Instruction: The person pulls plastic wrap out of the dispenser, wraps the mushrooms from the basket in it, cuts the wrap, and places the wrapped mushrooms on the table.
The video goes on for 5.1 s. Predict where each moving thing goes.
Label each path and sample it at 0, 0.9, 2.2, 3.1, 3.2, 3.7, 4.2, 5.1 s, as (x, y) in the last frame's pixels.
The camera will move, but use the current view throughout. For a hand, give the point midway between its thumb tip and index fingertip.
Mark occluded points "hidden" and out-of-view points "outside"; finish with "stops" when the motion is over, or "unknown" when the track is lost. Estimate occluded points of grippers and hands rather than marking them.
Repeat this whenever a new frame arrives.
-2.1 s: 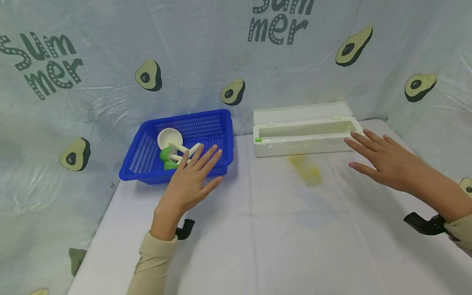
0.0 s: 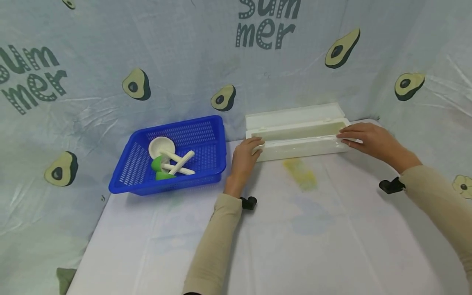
clear plastic wrap sheet: (302, 145) (303, 137) (302, 126) (303, 119) (303, 119) (304, 119) (307, 118) (310, 113)
left hand: (260, 146) (259, 131) (259, 121) (254, 109) (254, 109) (254, 107) (255, 107) (255, 99)
right hand: (340, 142) (342, 130) (342, 114) (350, 101) (350, 100) (357, 97) (364, 96) (376, 82)

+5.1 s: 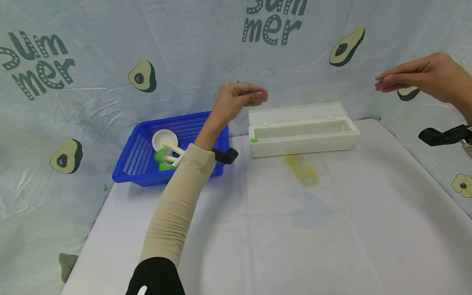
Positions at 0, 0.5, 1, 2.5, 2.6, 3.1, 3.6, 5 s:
clear plastic wrap sheet: (315, 107) (317, 111) (326, 125) (313, 174) (313, 175) (309, 173) stops
left hand: (261, 93) (263, 102) (273, 129) (273, 204) (272, 204) (271, 194) (270, 191) (230, 159)
right hand: (380, 80) (383, 84) (393, 105) (363, 199) (362, 200) (355, 184) (353, 190) (358, 195)

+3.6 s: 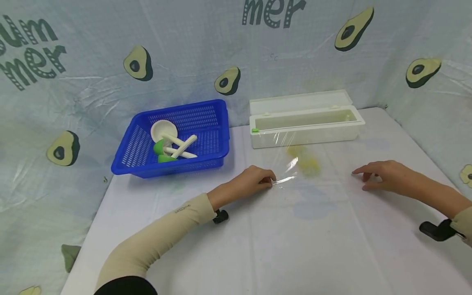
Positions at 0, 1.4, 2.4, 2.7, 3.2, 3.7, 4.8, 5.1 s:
green-capped toy mushroom with white stem: (167, 150) (167, 150) (167, 150) (175, 150) (174, 147) (170, 137) (191, 117) (200, 121)
left hand: (270, 183) (230, 152) (166, 155) (169, 156) (168, 156) (165, 131) (181, 108) (190, 112)

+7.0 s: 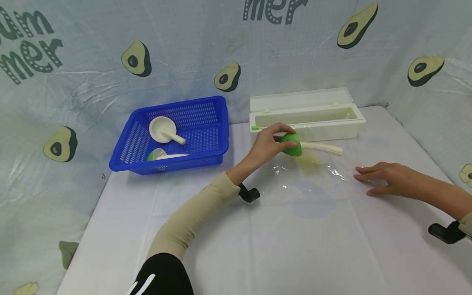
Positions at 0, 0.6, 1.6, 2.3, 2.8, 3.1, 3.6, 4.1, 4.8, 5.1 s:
green-capped toy mushroom with white stem: (302, 145) (307, 160) (304, 162) (304, 160) (302, 159) (300, 159) (304, 153) stops
clear plastic wrap sheet: (309, 166) (309, 166) (313, 157) (312, 149) (312, 147) (311, 145) (311, 141) stops
left hand: (293, 138) (300, 156) (291, 159) (283, 157) (282, 156) (280, 153) (282, 144) (282, 143) (284, 154) (288, 156)
right hand: (359, 187) (359, 189) (360, 187) (346, 180) (315, 180) (313, 170) (315, 149) (305, 152) (303, 154) (306, 151)

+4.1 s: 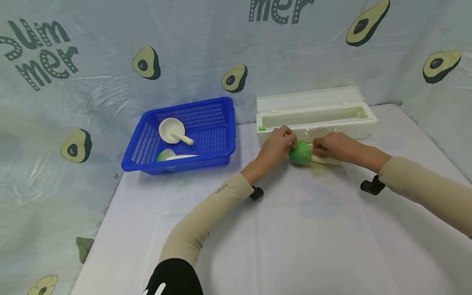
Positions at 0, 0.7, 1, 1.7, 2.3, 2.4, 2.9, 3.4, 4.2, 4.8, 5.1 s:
green-capped toy mushroom with white stem: (310, 154) (309, 155) (310, 153) (313, 152) (312, 151) (311, 151) (312, 147) (316, 143) (314, 130) (314, 128) (316, 127)
clear plastic wrap sheet: (313, 142) (314, 141) (315, 142) (323, 144) (317, 144) (317, 144) (318, 142) (319, 139) (318, 129) (318, 126) (320, 125)
left hand: (289, 144) (291, 155) (295, 157) (300, 150) (299, 150) (298, 151) (297, 142) (299, 137) (296, 132) (292, 120) (292, 122)
right hand: (313, 153) (310, 155) (314, 152) (346, 150) (325, 145) (326, 149) (328, 151) (330, 146) (333, 132) (334, 129) (335, 128)

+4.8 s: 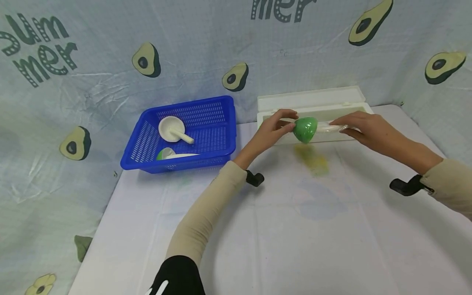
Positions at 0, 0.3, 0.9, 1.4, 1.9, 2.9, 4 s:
green-capped toy mushroom with white stem: (315, 129) (317, 128) (311, 132) (315, 134) (315, 128) (315, 128) (309, 120)
left hand: (293, 121) (293, 122) (287, 124) (292, 126) (295, 133) (291, 121) (294, 123)
right hand: (336, 130) (336, 129) (330, 134) (328, 133) (329, 130) (326, 131) (326, 122)

